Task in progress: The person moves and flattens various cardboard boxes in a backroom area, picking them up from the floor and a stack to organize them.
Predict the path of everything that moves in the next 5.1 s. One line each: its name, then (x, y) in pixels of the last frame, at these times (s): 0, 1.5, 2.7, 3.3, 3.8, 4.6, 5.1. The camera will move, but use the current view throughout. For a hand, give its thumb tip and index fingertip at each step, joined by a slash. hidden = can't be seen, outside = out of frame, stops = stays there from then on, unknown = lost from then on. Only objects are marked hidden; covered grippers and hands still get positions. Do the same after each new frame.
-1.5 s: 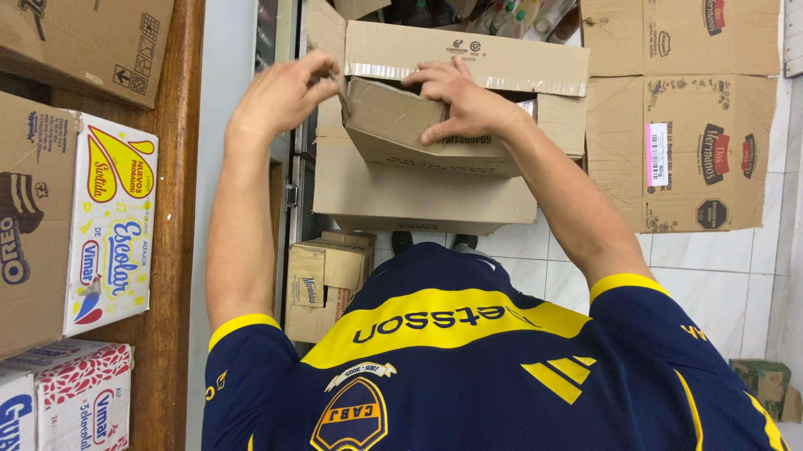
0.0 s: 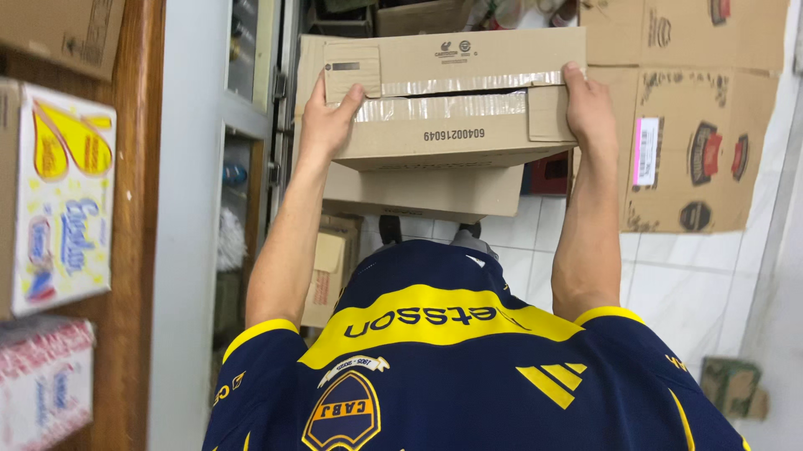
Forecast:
narrow brown cardboard box with printed number: (445, 100) (392, 295) (381, 269) (375, 294) (375, 293) (373, 288) (372, 284)
yellowish Mantekins cardboard box: (326, 269) (326, 269) (326, 269) (326, 269) (344, 262) (336, 298) (315, 295)
left hand: (363, 87)/(336, 67) (370, 379)/(362, 382) (382, 306)/(363, 325) (394, 318)/(369, 320) (395, 315)/(370, 316) (397, 315)/(373, 316) (482, 332)/(471, 328)
right hand: (573, 62)/(555, 90) (390, 262)/(388, 237) (392, 247)/(379, 222) (383, 267)/(378, 250) (361, 210)/(357, 208) (370, 222)/(368, 221) (510, 274)/(515, 268)

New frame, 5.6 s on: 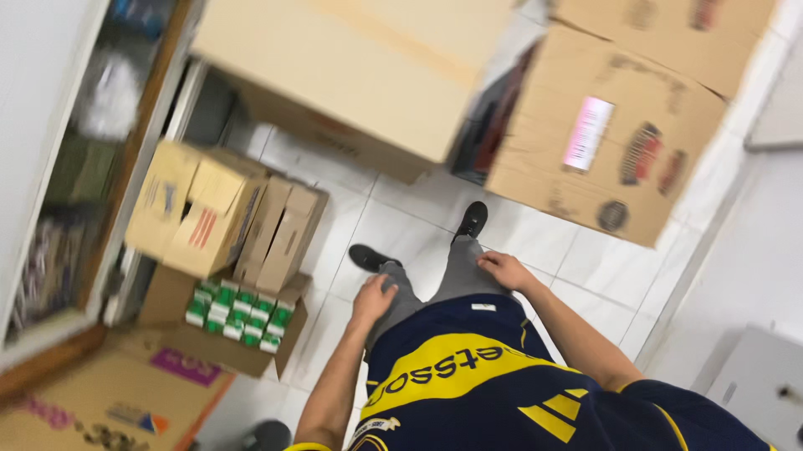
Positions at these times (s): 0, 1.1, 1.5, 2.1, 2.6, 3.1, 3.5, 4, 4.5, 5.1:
Dos Hermanos cardboard box: (634, 88) (584, 90) (616, 74) (503, 41) outside outside outside outside outside outside
left hand: (399, 285)/(389, 274) (501, 109)/(485, 105) (569, 66)/(557, 63) outside outside outside outside outside outside outside
right hand: (478, 260)/(475, 259) (642, 174)/(665, 180) (660, 177)/(668, 182) (506, 164)/(512, 168) (512, 45)/(531, 22) outside outside outside outside outside

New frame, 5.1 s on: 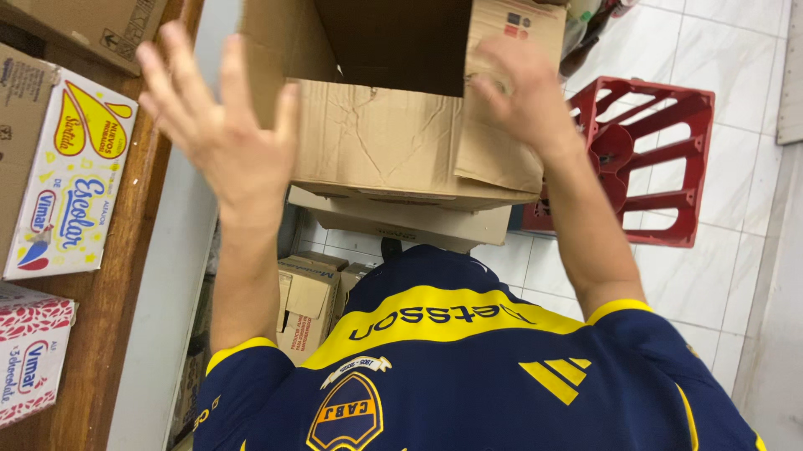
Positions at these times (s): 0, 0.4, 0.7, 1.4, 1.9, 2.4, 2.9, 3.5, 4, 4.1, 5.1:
Dos Hermanos cardboard box: (401, 106) (396, 109) (420, 103) (427, 109) (422, 115) (426, 105) (432, 106) (471, 71) (459, 74) (459, 78) (443, 98)
left hand: (291, 84)/(240, 40) (242, 101)/(236, 48) (266, 126)/(294, 97) (344, 104)/(313, 85) (351, 100)/(363, 95) (338, 113)/(324, 85) (339, 98)/(312, 73) (264, 70)/(310, 61) (350, 147)/(328, 88) (353, 151)/(329, 91) (438, 99)/(430, 7)

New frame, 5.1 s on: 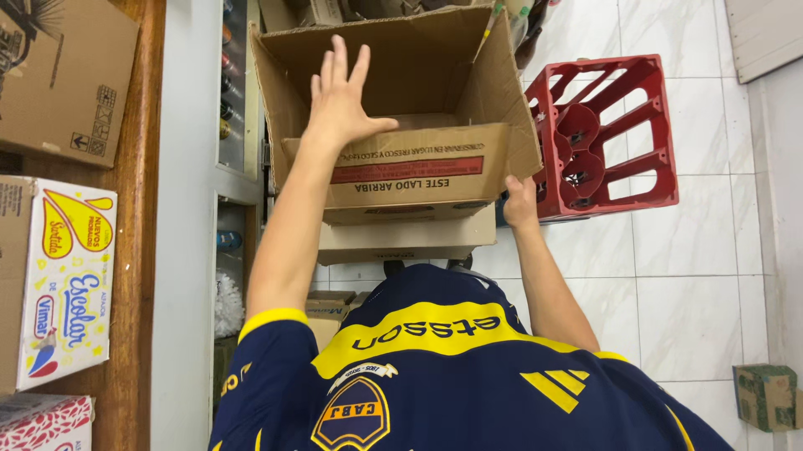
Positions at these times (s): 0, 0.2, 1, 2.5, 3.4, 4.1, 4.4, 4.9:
Dos Hermanos cardboard box: (399, 125) (396, 115) (372, 128) (380, 151) (386, 154) (392, 148) (393, 147) (392, 165)
left hand: (394, 129)/(365, 50) (389, 108)/(363, 40) (348, 120)/(343, 110) (331, 190)/(315, 174) (324, 163)/(346, 174) (327, 176)/(311, 181) (326, 180)/(292, 181) (340, 242)/(322, 239)
right hand: (510, 175)/(510, 156) (502, 183)/(499, 167) (444, 141)/(446, 132) (370, 212)/(364, 205) (362, 204)/(352, 172) (454, 152)/(488, 122) (455, 147)/(483, 117) (464, 133)/(461, 145)

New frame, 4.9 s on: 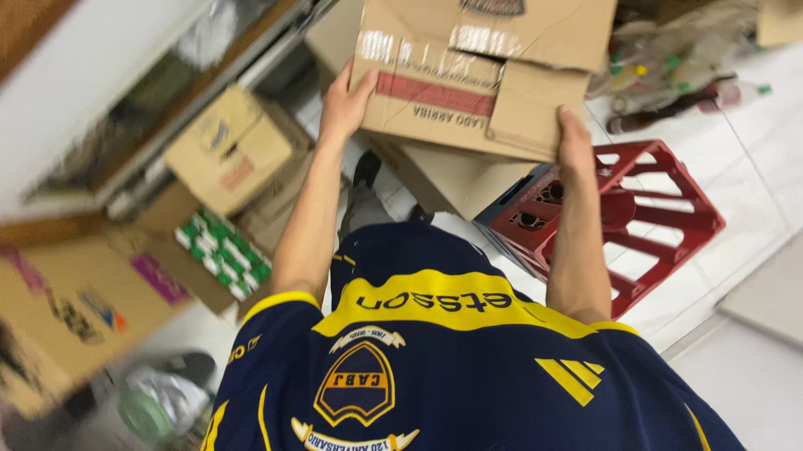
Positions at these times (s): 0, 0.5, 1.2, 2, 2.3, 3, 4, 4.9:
Dos Hermanos cardboard box: (483, 63) (290, 146) (181, 145) (186, 139) (172, 139) (217, 100) (504, 66) (503, 65)
left hand: (372, 73)/(358, 56) (204, 204)/(191, 195) (149, 216)/(144, 218) (130, 206)/(134, 210) (126, 199)/(128, 207) (143, 169)/(111, 156) (431, 23)/outside outside
right hand: (562, 107)/(546, 116) (379, 101)/(371, 97) (253, 118)/(253, 95) (251, 98)/(268, 78) (231, 117)/(247, 88) (360, 97)/(359, 45) (531, 171)/(572, 152) (529, 144)/(590, 133)

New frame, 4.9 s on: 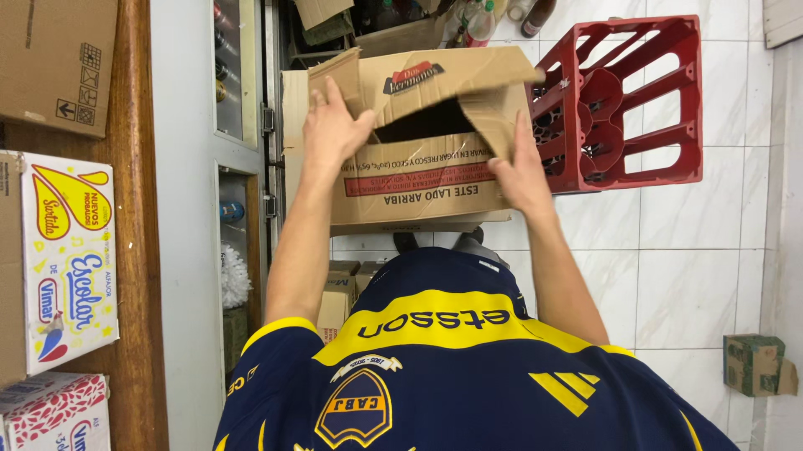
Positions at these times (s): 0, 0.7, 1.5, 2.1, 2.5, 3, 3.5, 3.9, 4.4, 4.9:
Dos Hermanos cardboard box: (420, 135) (428, 126) (425, 103) (421, 85) (426, 82) (418, 85) (426, 93) (437, 88) (490, 91) (536, 108)
left hand: (371, 112)/(326, 77) (271, 95)/(295, 105) (296, 108)/(286, 76) (257, 109)/(283, 98) (383, 28)/outside outside outside/(205, 16) outside (288, 29)/(278, 37) (421, 138)/(399, 148)
right hand: (492, 160)/(522, 109) (586, 111)/(542, 100) (563, 102)/(555, 76) (566, 135)/(541, 92) (462, 122)/(529, 40) (548, 108)/(527, 63) (674, 127)/(625, 55) (513, 160)/(545, 122) (549, 131)/(575, 116) (614, 178)/(624, 169)

